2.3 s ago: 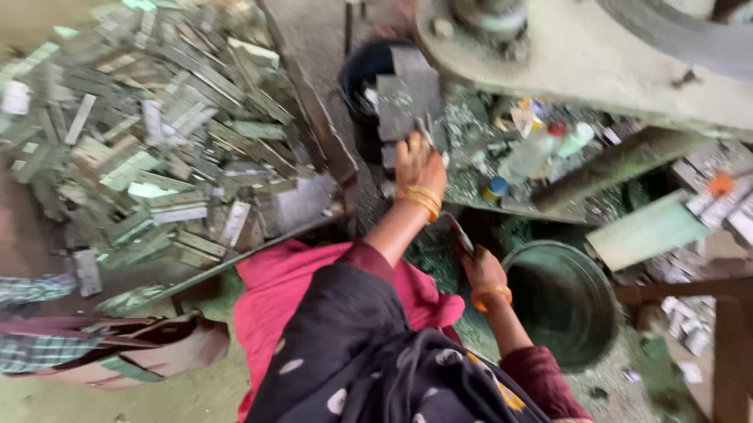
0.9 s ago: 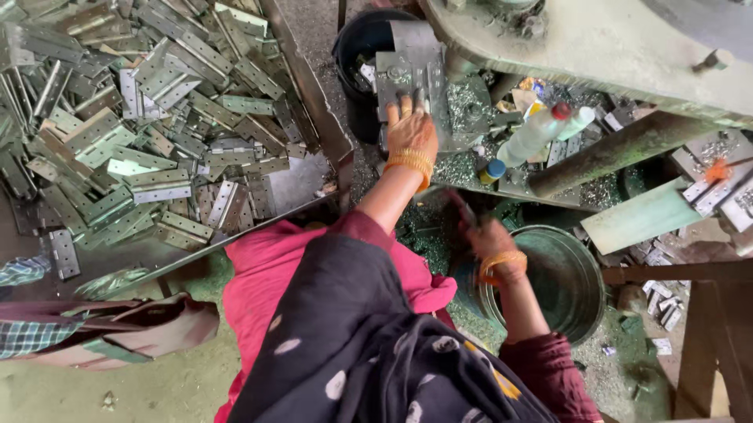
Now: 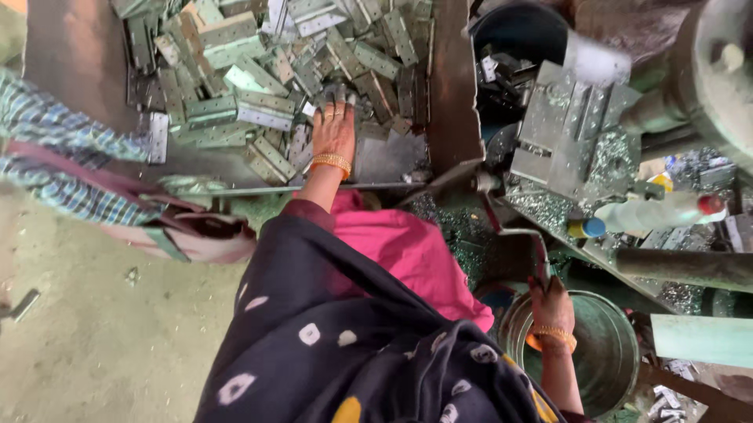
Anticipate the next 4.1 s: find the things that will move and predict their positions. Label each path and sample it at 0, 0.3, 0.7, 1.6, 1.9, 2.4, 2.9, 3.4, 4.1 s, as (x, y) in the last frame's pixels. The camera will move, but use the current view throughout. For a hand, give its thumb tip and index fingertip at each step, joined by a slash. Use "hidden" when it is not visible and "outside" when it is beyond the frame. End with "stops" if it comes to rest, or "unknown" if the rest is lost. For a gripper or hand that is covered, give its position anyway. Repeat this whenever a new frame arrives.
bent metal lever with red handle: (535, 237) (539, 238) (534, 229) (546, 226) (543, 232) (537, 231) (536, 222) (534, 234) (553, 238)
steel hinge: (585, 114) (585, 114) (585, 114) (585, 114) (585, 114) (585, 114) (599, 84) (607, 53) hidden
steel hinge: hidden (327, 111) (339, 99) (549, 152) (554, 135) (561, 137) (555, 127) (568, 98) (593, 153)
left hand: (346, 126)/(346, 110) (352, 118)/(351, 116) (354, 115)/(353, 110) (563, 189)/(540, 175) (558, 161)/(548, 153) (556, 167)/(555, 150) (551, 147)/(547, 138) (561, 126)/(559, 118) (595, 176)/(602, 169)
right hand: (532, 278)/(545, 286) (533, 278)/(544, 278) (530, 271)/(542, 268) (544, 256)/(563, 263) (538, 262)/(551, 268) (532, 264)/(541, 270) (531, 266)/(540, 273) (535, 271)/(543, 273) (585, 261)/(596, 261)

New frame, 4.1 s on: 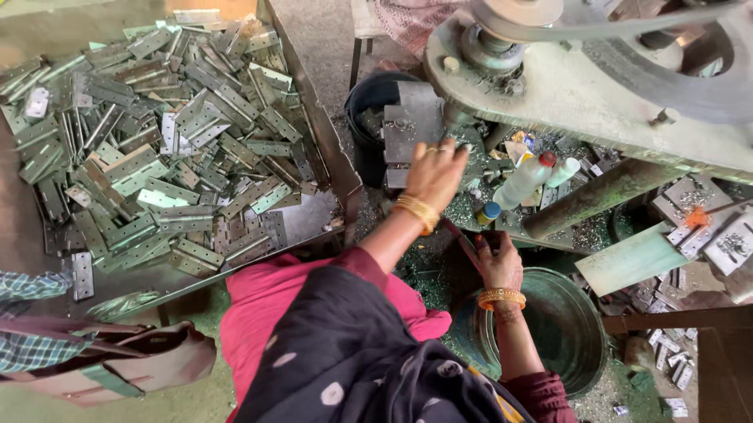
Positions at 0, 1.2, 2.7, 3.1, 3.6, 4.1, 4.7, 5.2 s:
steel hinge: (449, 150) (428, 161) (430, 121) (430, 121) (430, 121) (430, 121) (427, 122) (430, 108)
steel hinge: hidden hidden hidden (247, 188) (381, 165) (435, 166) (431, 161) (432, 147)
left hand: (454, 166)/(458, 160) (438, 178)/(425, 170) (283, 194)/(273, 177) (266, 196)/(260, 187) (374, 191)/(377, 188) (441, 192)/(435, 194) (441, 186)/(431, 183) (437, 171)/(431, 166)
right hand: (479, 234)/(490, 231) (460, 260)/(472, 267) (462, 265)/(472, 264) (461, 265)/(471, 266) (459, 267)/(469, 270) (465, 250)/(482, 253) (464, 258)/(478, 257) (463, 265)/(474, 268)

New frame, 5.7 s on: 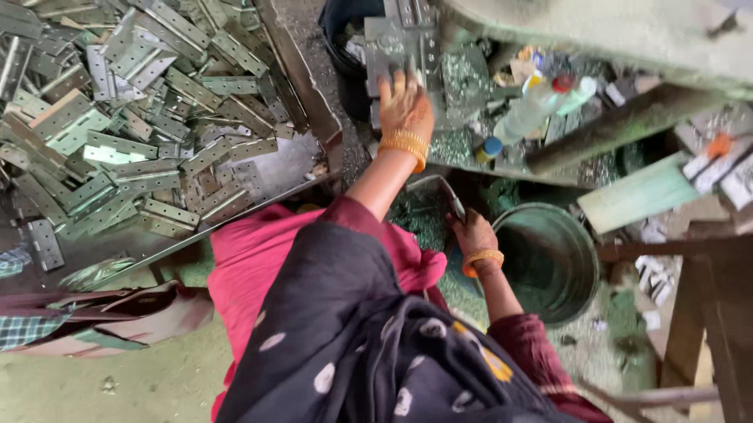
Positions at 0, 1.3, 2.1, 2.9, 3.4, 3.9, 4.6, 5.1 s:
bent metal lever with red handle: (441, 181) (448, 171) (455, 173) (444, 178) (448, 172) (451, 173) (462, 172) (460, 175)
steel hinge: (420, 55) (418, 47) (431, 116) (416, 74) (409, 55) (409, 54) (427, 46) (427, 46)
left hand: (424, 93)/(417, 82) (423, 90)/(419, 76) (439, 132)/(428, 117) (431, 101)/(420, 92) (424, 90)/(420, 85) (416, 91)/(414, 76) (295, 147)/(280, 127) (282, 117)/(281, 104)
right hand: (456, 211)/(468, 217) (456, 212)/(476, 210) (460, 205)/(479, 193) (454, 208)/(469, 214) (453, 208)/(466, 212) (457, 211)/(469, 217) (471, 211)/(480, 217) (469, 212)/(481, 220)

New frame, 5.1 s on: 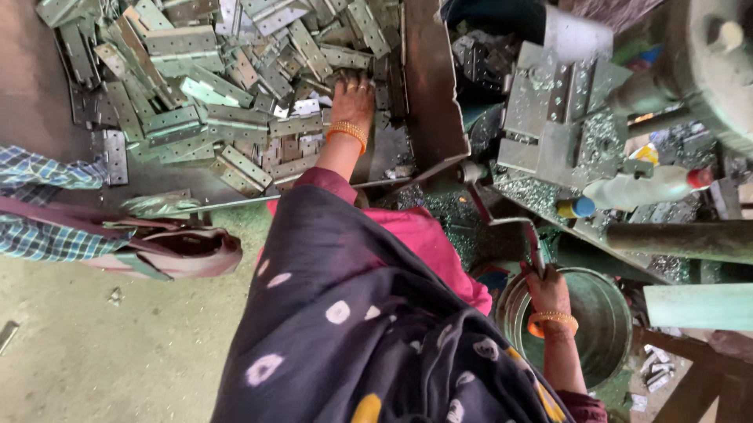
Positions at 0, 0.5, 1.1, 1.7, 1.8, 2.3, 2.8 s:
bent metal lever with red handle: (527, 224) (522, 221) (524, 225) (518, 225) (508, 233) (511, 230) (515, 234)
steel hinge: (569, 92) (569, 92) (569, 92) (571, 84) (571, 79) (578, 57) (578, 47)
steel hinge: (351, 82) (353, 119) (538, 153) (540, 135) (539, 132) (543, 112) (554, 101)
left hand: (366, 100)/(369, 85) (373, 124)/(362, 115) (544, 181)/(540, 151) (541, 163)/(534, 141) (542, 160)/(535, 138) (536, 148)/(531, 126) (542, 146)/(537, 121)
right hand: (524, 266)/(531, 277) (518, 265)/(526, 265) (525, 263)/(539, 267) (515, 273)/(519, 271) (511, 269)/(520, 273) (506, 268)/(514, 272) (514, 270)/(522, 271)

